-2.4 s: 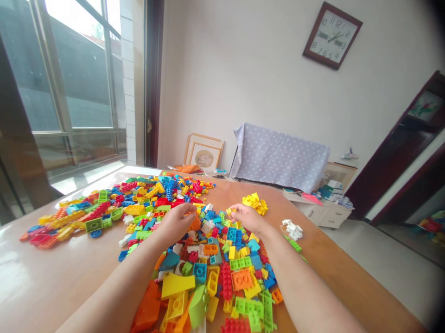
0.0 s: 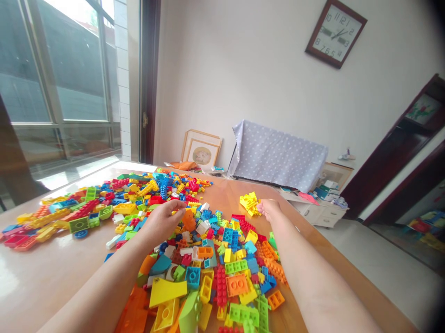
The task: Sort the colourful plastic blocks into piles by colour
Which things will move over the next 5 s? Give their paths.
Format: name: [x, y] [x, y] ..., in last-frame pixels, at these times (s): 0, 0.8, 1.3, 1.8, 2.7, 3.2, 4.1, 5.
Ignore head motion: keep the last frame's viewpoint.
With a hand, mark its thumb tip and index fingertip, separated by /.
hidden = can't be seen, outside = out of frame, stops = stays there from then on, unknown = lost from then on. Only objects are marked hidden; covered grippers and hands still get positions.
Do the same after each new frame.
long blue block: hidden hidden hidden hidden [234, 223] [231, 223] [221, 223] [200, 221]
left hand: [187, 210]/[186, 209] [192, 212]/[191, 212] [190, 217]/[194, 208] [184, 224]/[192, 216] [182, 219]/[184, 213] [188, 215]/[186, 211] [205, 222]/[204, 210] [200, 227]/[198, 224]
right hand: [260, 198]/[260, 200] [249, 210]/[247, 210] unknown

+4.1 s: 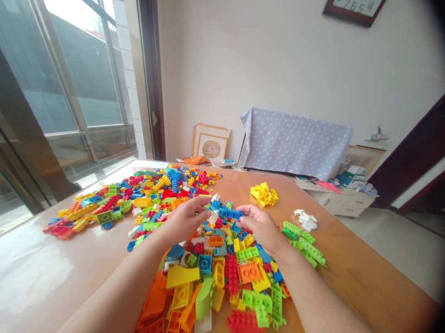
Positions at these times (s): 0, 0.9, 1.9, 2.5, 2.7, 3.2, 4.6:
long blue block: [229, 214] [209, 212] [205, 211] [212, 208] [211, 208] [209, 205] hidden
light blue square block: [237, 226] [237, 226] [238, 226] [237, 210] [234, 210] [229, 223] [232, 224]
left hand: [212, 212]/[212, 202] [209, 218]/[207, 215] [206, 216]/[204, 214] [213, 215]/[211, 213] [211, 216]/[209, 214] [210, 213]/[208, 210] [204, 228]/[208, 221]
right hand: [240, 218]/[237, 212] [266, 216]/[263, 216] [243, 230]/[238, 221] [246, 210]/[237, 209] [242, 212]/[236, 206] [234, 223]/[231, 222] [256, 205]/[256, 205]

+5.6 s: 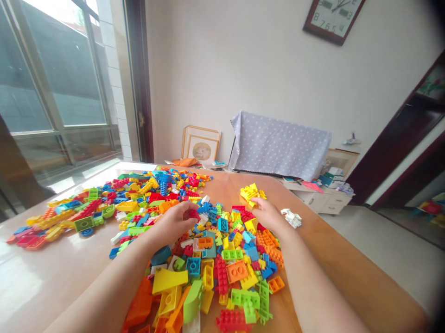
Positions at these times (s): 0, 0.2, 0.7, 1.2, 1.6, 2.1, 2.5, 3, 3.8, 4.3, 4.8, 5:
small red block: [193, 214] [193, 214] [190, 213] [190, 211] [187, 210] [182, 207] [181, 206] [183, 208] [183, 208] [188, 209] [194, 209] [211, 197]
red block: [238, 209] [238, 209] [238, 210] [237, 207] [235, 204] [224, 192] stops
left hand: [199, 220]/[199, 212] [199, 219]/[199, 212] [198, 218]/[196, 212] [196, 216]/[195, 211] [193, 212]/[192, 207] [190, 208]/[188, 205] [190, 208]/[188, 206] [191, 210]/[189, 206] [190, 211]/[189, 207] [193, 215]/[193, 203] [195, 217]/[197, 200] [193, 212]/[193, 200]
right hand: [252, 211]/[250, 199] [246, 219]/[239, 205] [246, 226]/[235, 211] [243, 220]/[236, 210] [238, 214]/[236, 206] [229, 201]/[225, 193] [223, 195]/[223, 194] [228, 197]/[230, 198] [230, 200]/[232, 201] [207, 195]/[211, 198] [198, 215]/[196, 207] [212, 199]/[212, 195]

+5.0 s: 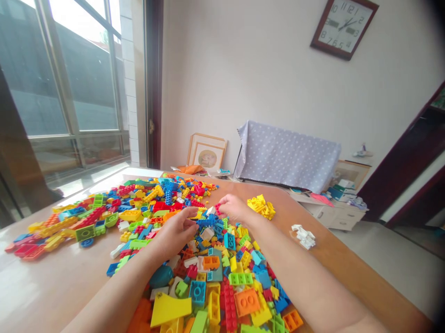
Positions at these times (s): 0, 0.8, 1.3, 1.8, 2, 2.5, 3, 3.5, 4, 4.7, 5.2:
small red block: [218, 209] [236, 211] hidden hidden hidden hidden hidden hidden hidden hidden hidden
left hand: [199, 226]/[199, 212] [196, 222]/[197, 219] [195, 223]/[197, 219] [198, 223]/[198, 219] [202, 225]/[201, 221] [206, 227]/[203, 223] [211, 237]/[211, 227] [243, 307]/[248, 259] [218, 324]/[240, 280] [193, 233]/[200, 227] [190, 212]/[191, 209]
right hand: [220, 211]/[220, 207] [234, 216]/[240, 209] [229, 211]/[235, 210] [234, 203]/[241, 197] [245, 201]/[247, 198] [275, 228]/[273, 231] [261, 247]/[258, 248] [259, 246]/[255, 249] [251, 250]/[246, 253] stops

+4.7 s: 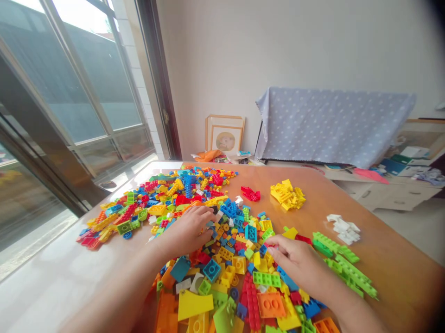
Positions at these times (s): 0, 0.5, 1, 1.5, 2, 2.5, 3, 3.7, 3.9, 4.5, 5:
long rounded red block: hidden hidden hidden hidden hidden hidden hidden [196, 196] [201, 196] [216, 206] [227, 216]
left hand: [211, 232]/[218, 224] [205, 212]/[208, 206] [205, 211]/[206, 204] [207, 212]/[208, 207] [187, 214]/[194, 207] [191, 211]/[192, 195] [188, 202]/[187, 202] [193, 202]/[193, 196] [196, 203]/[198, 196] [211, 214]/[214, 213] [226, 225]/[227, 228]
right hand: [272, 250]/[268, 251] [272, 252]/[267, 249] [271, 251]/[266, 249] [271, 251]/[266, 250] [270, 252]/[266, 252] [267, 251]/[265, 251] [269, 250]/[266, 250] [269, 249]/[267, 252] [270, 246]/[266, 247] [268, 241]/[262, 235] [227, 245]/[232, 225]

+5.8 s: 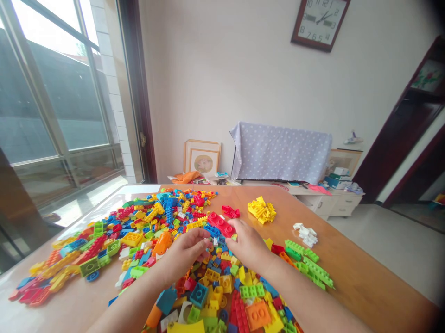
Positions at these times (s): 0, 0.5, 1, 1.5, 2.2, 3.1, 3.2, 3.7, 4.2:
long rounded red block: [221, 225] [242, 217] [237, 230] [224, 257] [221, 269] stops
left hand: [212, 240]/[211, 241] [204, 236]/[204, 239] [198, 233]/[197, 231] [195, 253]/[202, 243] [196, 245]/[198, 236] [196, 252]/[198, 248] [196, 252]/[197, 248] [207, 234]/[205, 222] [205, 233]/[209, 233]
right hand: [232, 239]/[229, 227] [253, 223]/[252, 220] [244, 238]/[243, 234] [235, 273]/[232, 264] [213, 232]/[218, 224] [221, 237]/[218, 229] [222, 234]/[221, 226] [221, 232]/[219, 226] [205, 245]/[206, 239]

